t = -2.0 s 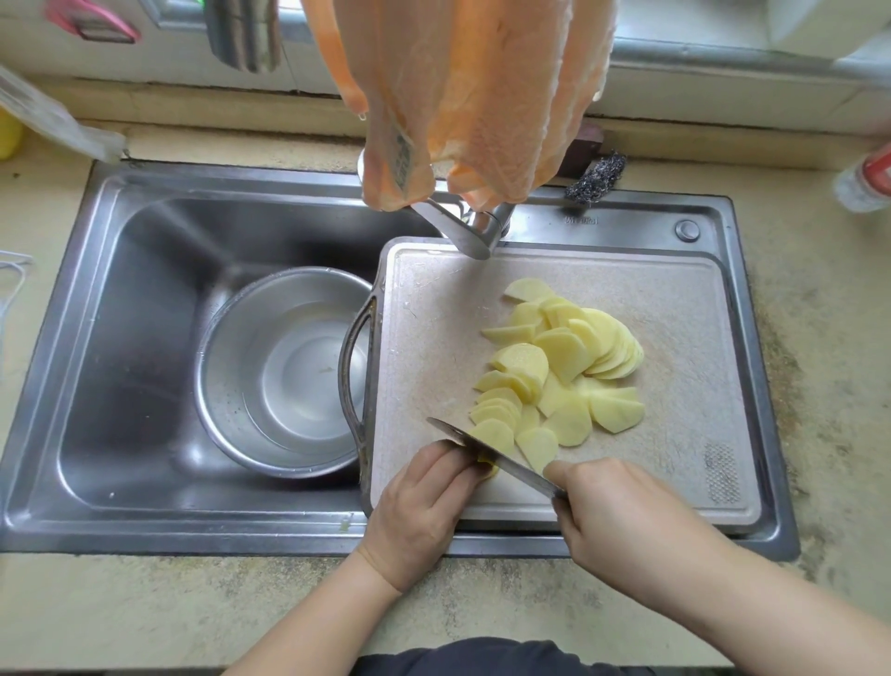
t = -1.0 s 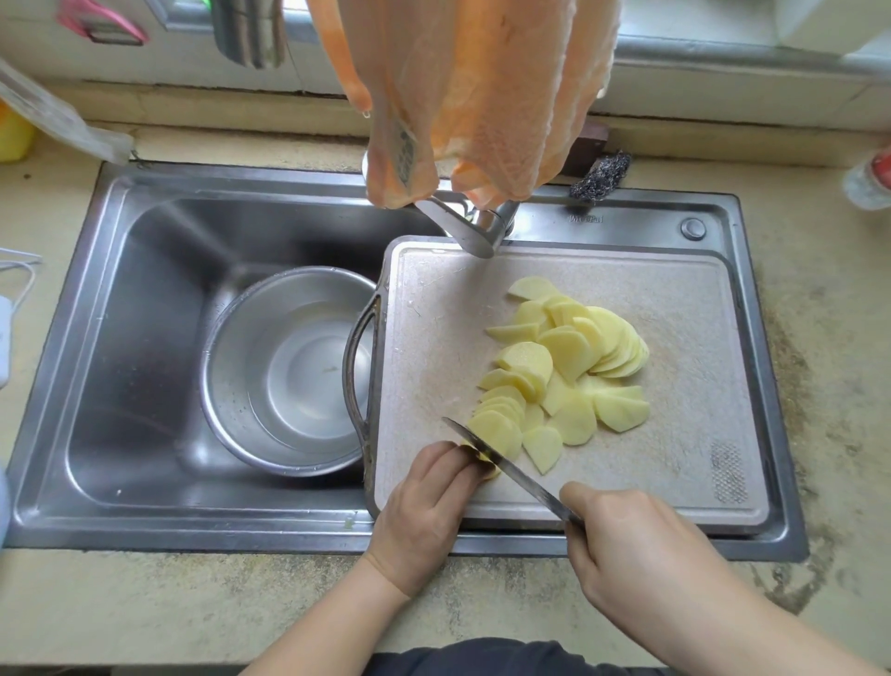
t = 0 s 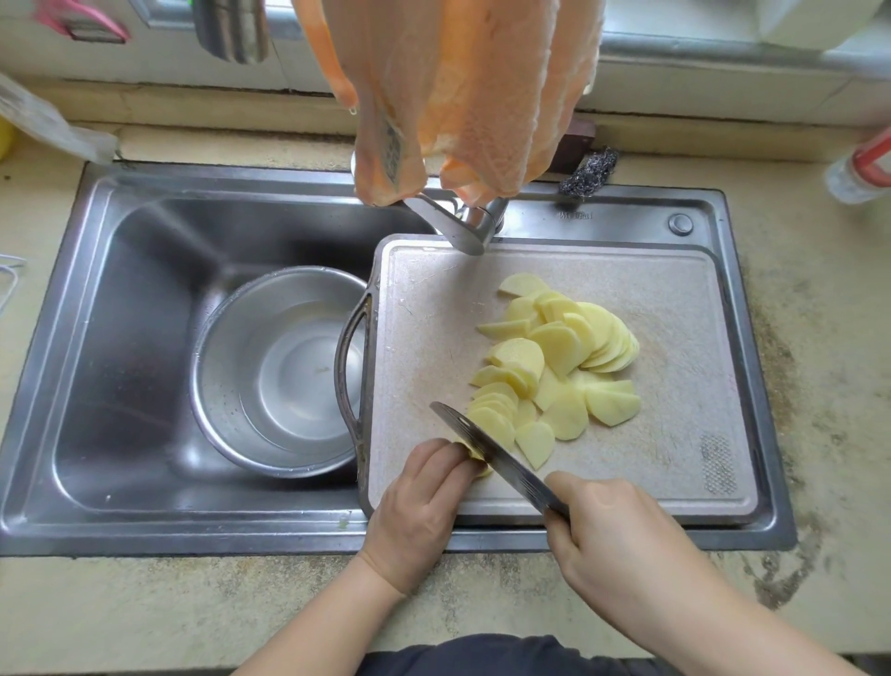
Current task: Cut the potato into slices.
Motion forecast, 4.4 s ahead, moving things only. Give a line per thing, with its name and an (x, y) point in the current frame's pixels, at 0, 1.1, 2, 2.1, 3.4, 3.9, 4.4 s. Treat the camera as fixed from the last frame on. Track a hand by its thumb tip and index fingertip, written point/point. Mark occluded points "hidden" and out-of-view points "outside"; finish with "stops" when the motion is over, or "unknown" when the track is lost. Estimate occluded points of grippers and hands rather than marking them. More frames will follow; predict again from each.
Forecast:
striped cleaver with dark handle: (512, 470) (506, 473) (486, 437) (495, 452) (506, 458) (499, 462) (498, 444)
right hand: (546, 502)/(571, 522) (542, 506)/(552, 520) (507, 465)/(513, 482) (526, 485)/(537, 508) (533, 492)/(549, 516) (526, 493)/(532, 515) (523, 473)/(533, 493)

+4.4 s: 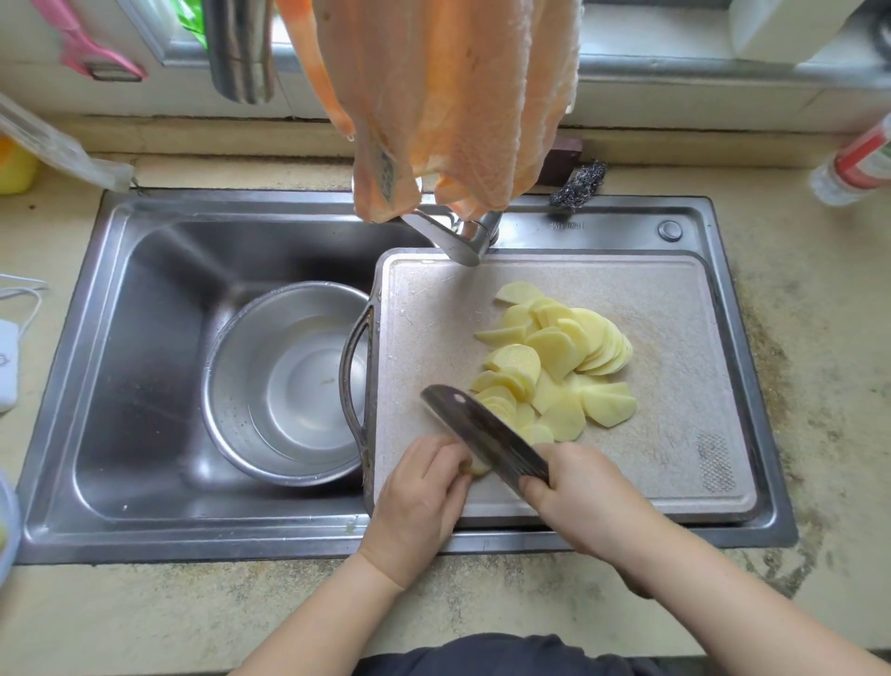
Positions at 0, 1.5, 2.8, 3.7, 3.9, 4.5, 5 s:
striped cleaver with dark handle: (497, 446) (519, 473) (498, 447) (517, 475) (516, 472) (497, 454) (540, 422)
left hand: (466, 467)/(466, 463) (451, 435)/(459, 454) (451, 435)/(456, 448) (453, 422)/(454, 449) (454, 423)/(456, 448) (458, 426)/(457, 443) (473, 405)/(488, 415)
right hand: (522, 474)/(532, 493) (548, 498)/(565, 509) (503, 467)/(512, 486) (536, 499)/(547, 516) (534, 495)/(539, 514) (520, 480)/(526, 497) (563, 460)/(589, 462)

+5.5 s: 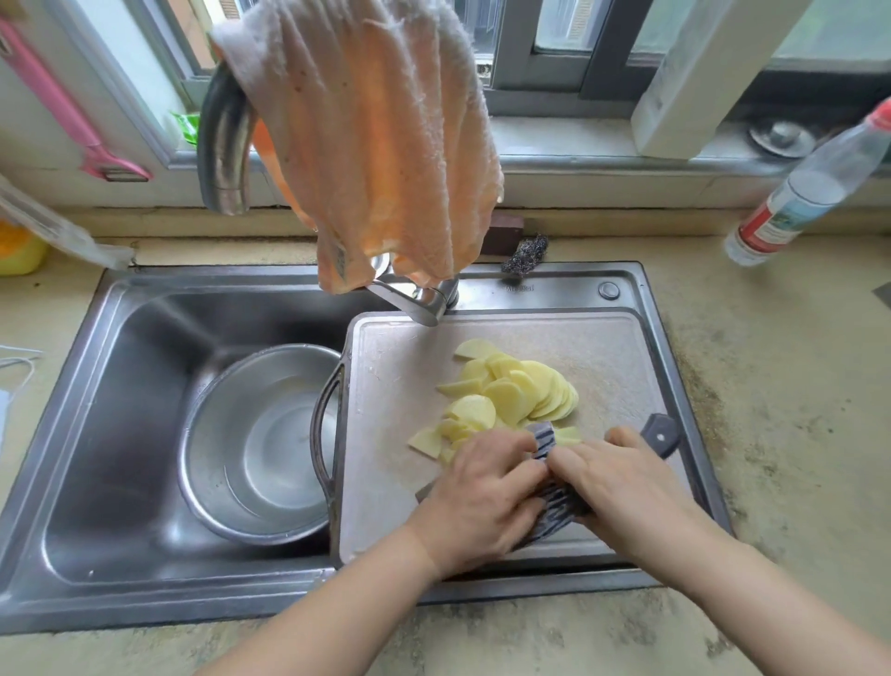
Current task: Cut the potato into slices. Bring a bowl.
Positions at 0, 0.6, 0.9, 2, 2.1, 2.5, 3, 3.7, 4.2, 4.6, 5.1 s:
striped cleaver with dark handle: (554, 491) (617, 471) (646, 444) (638, 447) stops
left hand: (538, 491)/(533, 469) (500, 420)/(492, 420) (468, 480)/(461, 427) outside outside outside outside outside unknown
right hand: (581, 516)/(572, 491) (652, 540)/(670, 500) (645, 502)/(666, 483) outside outside outside outside unknown

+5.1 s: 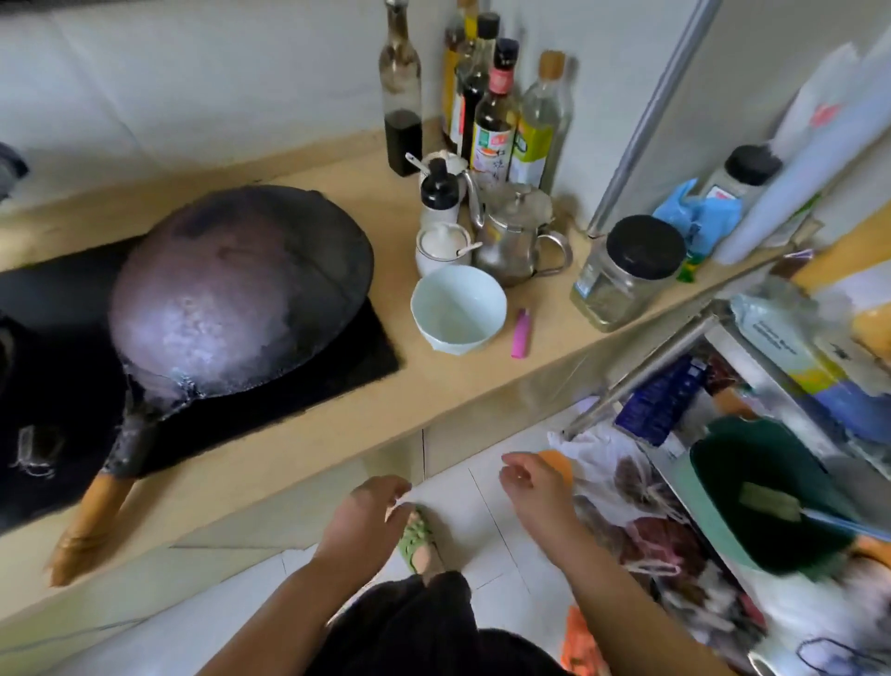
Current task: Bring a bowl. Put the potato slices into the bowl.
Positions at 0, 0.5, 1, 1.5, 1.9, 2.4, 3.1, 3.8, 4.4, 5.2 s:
light blue bowl: (458, 308) (462, 310) (428, 373) (342, 629) outside outside hidden hidden hidden hidden
left hand: (405, 497)/(410, 479) (407, 495)/(408, 435) (387, 481)/(385, 466) outside outside outside outside unknown
right hand: (505, 474)/(500, 461) (470, 329)/(494, 318) (464, 391)/(447, 377) (383, 598)/(346, 590) outside outside outside unknown

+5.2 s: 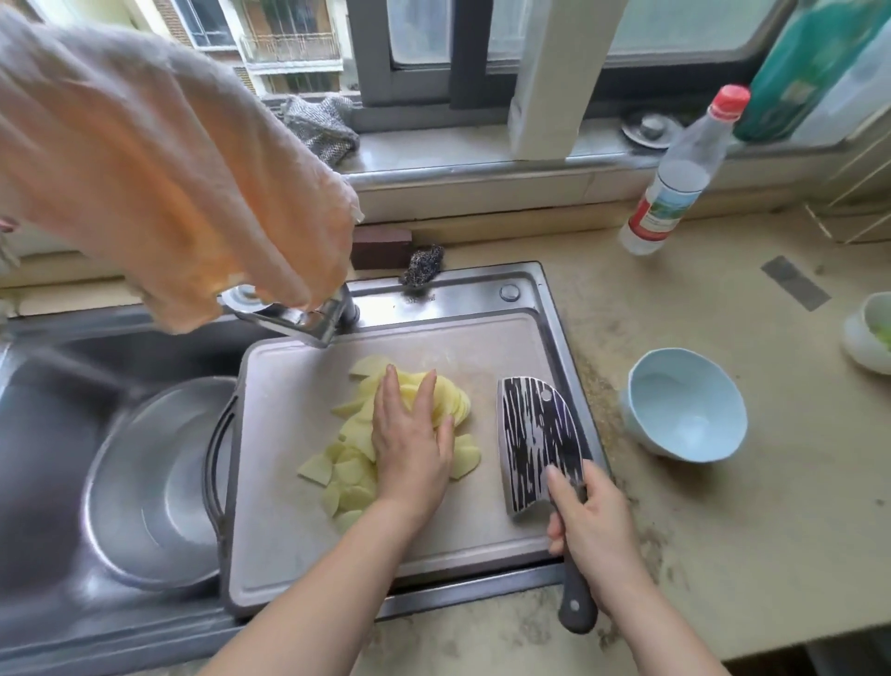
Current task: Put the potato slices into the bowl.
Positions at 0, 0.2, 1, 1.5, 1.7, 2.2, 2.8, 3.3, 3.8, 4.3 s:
striped cleaver with dark handle: (544, 453) (520, 429) (579, 462) (741, 456) (757, 460) (612, 461) (484, 515) (501, 522) (688, 511) (761, 484)
bunch of potato slices: (429, 400) (429, 400) (527, 392) (681, 382) (664, 390) (678, 416) stops
bunch of potato slices: (351, 481) (351, 481) (351, 481) (351, 481) (351, 481) (351, 481) (420, 470) (455, 475) (651, 427) (701, 411)
left hand: (446, 411)/(428, 369) (445, 394)/(418, 357) (560, 408)/(547, 376) (708, 395)/(695, 379) (691, 402)/(696, 381) (509, 413)/(520, 380) (443, 461)/(409, 427) (482, 468)/(462, 443) (694, 448)/(671, 413) (761, 412)/(716, 394)
right hand: (549, 467)/(554, 487) (531, 436)/(529, 448) (564, 481)/(559, 486) (746, 459)/(733, 463) (770, 462)/(756, 466) (626, 494)/(621, 499) (487, 530)/(475, 527) (490, 551)/(475, 534) (662, 536)/(653, 527) (756, 487)/(757, 497)

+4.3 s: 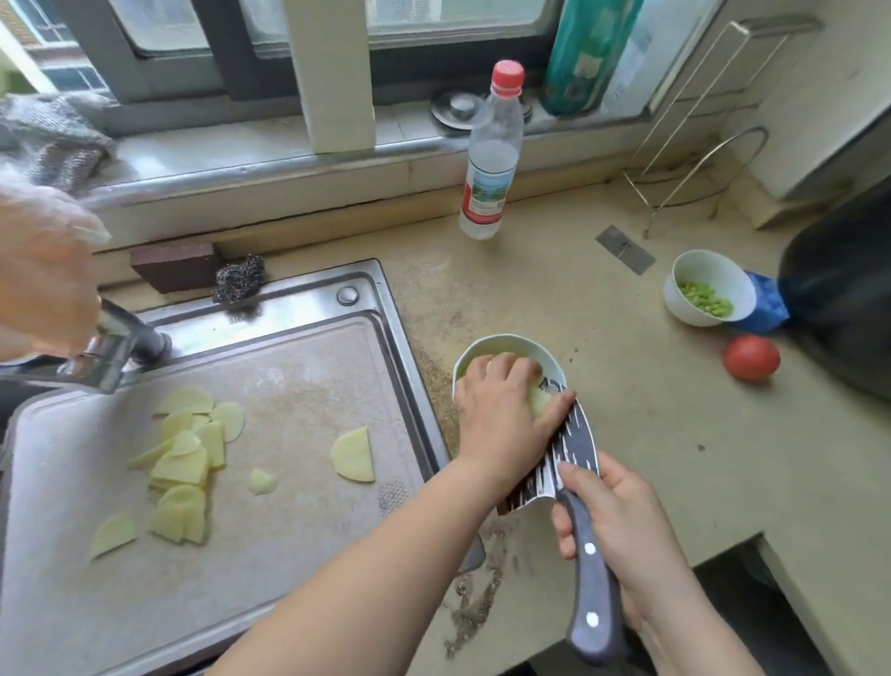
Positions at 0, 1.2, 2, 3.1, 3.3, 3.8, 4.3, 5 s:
striped cleaver with dark handle: (568, 463) (379, 489) (247, 456) (329, 499) (477, 478) (572, 437) (610, 433) (625, 420)
bunch of potato slices: (185, 460) (195, 459) (169, 506) (231, 463) (404, 419) (537, 369) stops
left hand: (569, 389)/(537, 375) (178, 408)/(171, 395) (156, 480)/(169, 459) (318, 452)/(302, 423) (476, 416)/(456, 385) (547, 369)/(527, 360) (542, 356)/(522, 351) (529, 393)/(526, 356)
right hand: (557, 469)/(554, 481) (382, 526)/(394, 543) (284, 469)/(285, 473) (312, 539)/(303, 542) (452, 500)/(437, 521) (566, 449)/(557, 454) (619, 458)/(607, 462) (634, 452)/(624, 451)

